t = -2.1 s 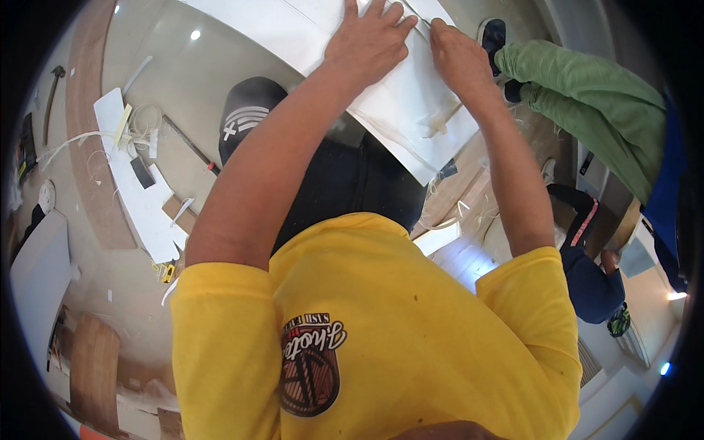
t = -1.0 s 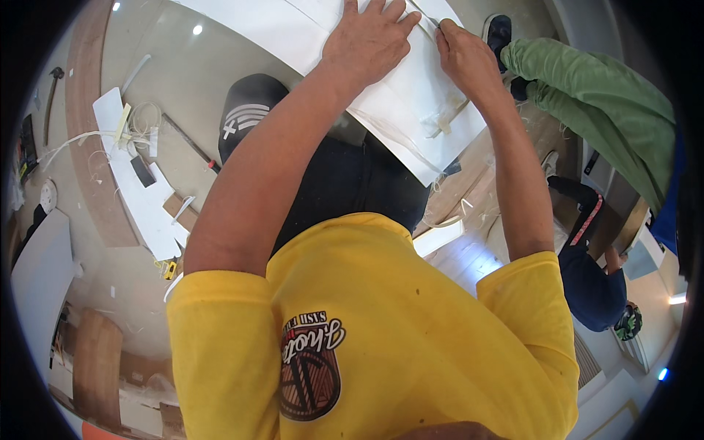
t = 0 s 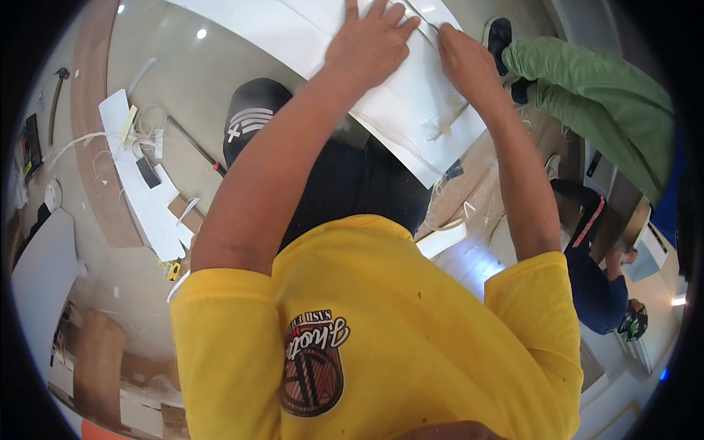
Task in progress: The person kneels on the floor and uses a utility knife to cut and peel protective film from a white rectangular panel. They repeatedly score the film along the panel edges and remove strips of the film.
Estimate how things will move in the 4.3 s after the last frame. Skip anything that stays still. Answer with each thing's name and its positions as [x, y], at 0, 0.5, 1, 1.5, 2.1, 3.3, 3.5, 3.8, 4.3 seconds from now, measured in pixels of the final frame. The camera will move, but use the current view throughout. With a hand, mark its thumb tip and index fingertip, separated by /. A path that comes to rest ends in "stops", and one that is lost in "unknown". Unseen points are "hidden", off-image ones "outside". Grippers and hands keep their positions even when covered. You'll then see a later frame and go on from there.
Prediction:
yellow and black utility knife: [438, 31] [433, 27] [440, 33] [432, 27] [439, 29] [444, 43] [448, 44] [450, 50] [471, 42]
right hand: [445, 41]/[446, 40] [445, 41]/[445, 41] [449, 48]/[449, 48] [443, 40]/[444, 41] [445, 40]/[448, 41] [455, 55]/[455, 54] [458, 60]/[457, 59] [459, 66]/[460, 65] [456, 42]/[465, 43]

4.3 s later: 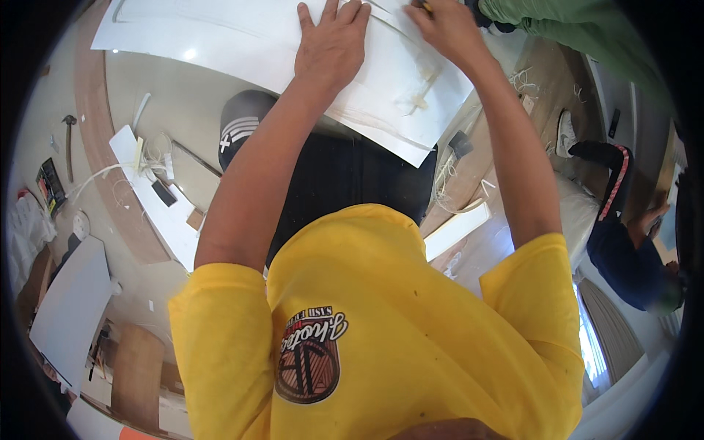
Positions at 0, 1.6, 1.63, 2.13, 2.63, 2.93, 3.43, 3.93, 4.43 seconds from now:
yellow and black utility knife: [424, 7] [414, 28] [412, 28] [406, 20] [414, 24] [413, 24] [418, 30] [419, 30] [423, 34]
left hand: [352, 31]/[359, 6] [369, 36]/[371, 13] [370, 37]/[372, 14] [373, 33]/[375, 10] [379, 39]/[386, 18] stops
right hand: [408, 11]/[419, 9] [419, 33]/[421, 31] [418, 34]/[419, 31] [414, 29]/[418, 26] [423, 35]/[423, 31] [422, 33]/[424, 32] [427, 41]/[429, 38] [429, 40]/[432, 39] [432, 45]/[433, 41]

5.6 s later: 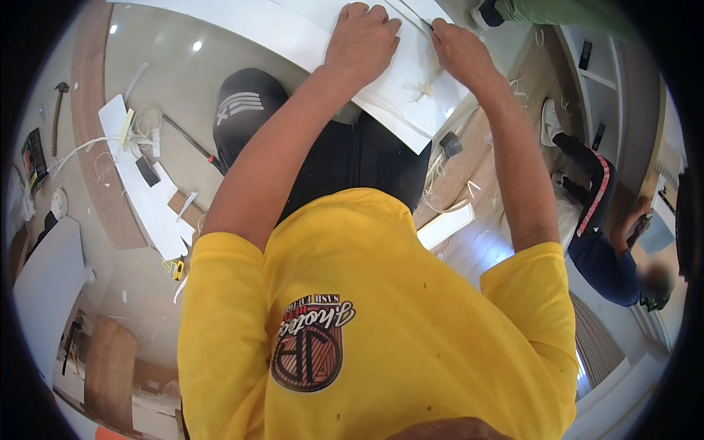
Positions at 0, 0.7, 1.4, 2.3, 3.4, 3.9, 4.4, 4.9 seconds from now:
yellow and black utility knife: [431, 27] [437, 33] [435, 32] [441, 37] [447, 44] [452, 52] [455, 59] [456, 58]
left hand: [392, 41]/[393, 20] [400, 37]/[408, 15] [401, 42]/[411, 19] stops
right hand: [436, 35]/[440, 35] [439, 39]/[443, 38] [442, 45]/[443, 42] [450, 49]/[451, 47] [453, 54]/[456, 54] [458, 63]/[461, 62] [459, 68]/[464, 68] [460, 69]/[463, 70]

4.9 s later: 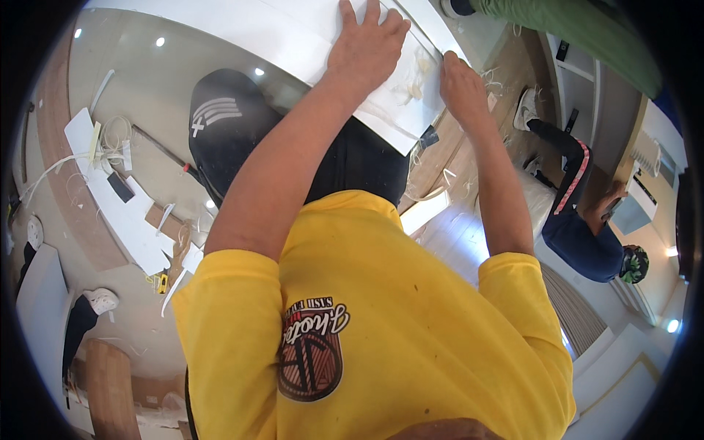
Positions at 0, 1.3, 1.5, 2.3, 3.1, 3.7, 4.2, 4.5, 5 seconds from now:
yellow and black utility knife: [442, 57] [444, 64] [442, 62] [445, 71] [444, 71] [445, 114] [444, 123] stops
left hand: [392, 44]/[399, 19] [417, 63]/[422, 47] [417, 62]/[421, 47] [410, 61]/[428, 47] [406, 66]/[427, 50] [411, 68]/[430, 51] [417, 71]/[430, 54] stops
right hand: [446, 68]/[449, 68] [447, 73]/[449, 73] [446, 71]/[447, 70] [441, 76]/[446, 82] [440, 79]/[443, 81] [440, 82]/[444, 83] [437, 83]/[443, 86] [446, 86]/[448, 93] [442, 79]/[446, 88]

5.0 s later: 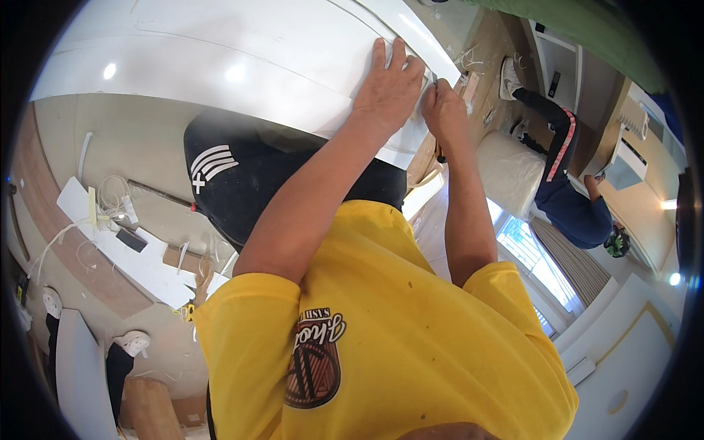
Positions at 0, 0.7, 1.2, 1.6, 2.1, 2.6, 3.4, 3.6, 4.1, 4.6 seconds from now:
yellow and black utility knife: [439, 132] [430, 138] [431, 135] [433, 135] [432, 139] [435, 138] [433, 139] stops
left hand: [403, 87]/[418, 63] [378, 69]/[381, 48] [381, 74]/[404, 51] [385, 78]/[405, 54] [388, 79]/[406, 54] [395, 83]/[407, 58] stops

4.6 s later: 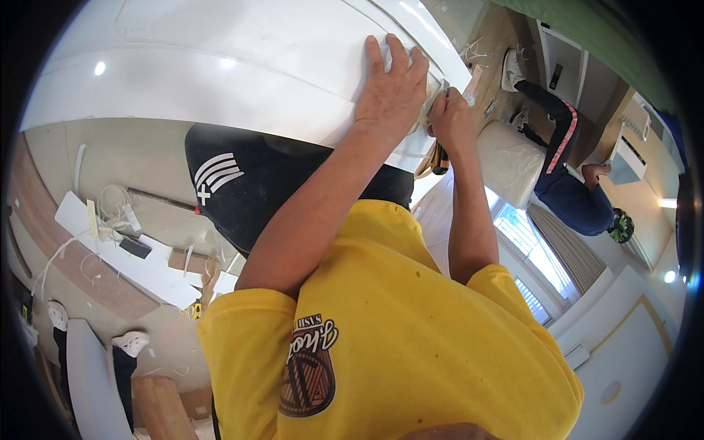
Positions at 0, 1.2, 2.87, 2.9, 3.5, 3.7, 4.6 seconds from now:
yellow and black utility knife: [440, 147] [438, 143] [424, 146] [423, 150] [420, 135] [416, 137] [393, 148]
left hand: [408, 87]/[416, 61] [406, 86]/[420, 59] [400, 90]/[415, 64] [400, 86]/[415, 59] [397, 79]/[412, 53] [394, 83]/[413, 59] [388, 66]/[403, 40]
right hand: [439, 95]/[440, 104] [432, 91]/[433, 101] [424, 97]/[424, 109] [426, 97]/[427, 108] [424, 90]/[417, 103] [422, 97]/[414, 109] [407, 110]/[396, 115]

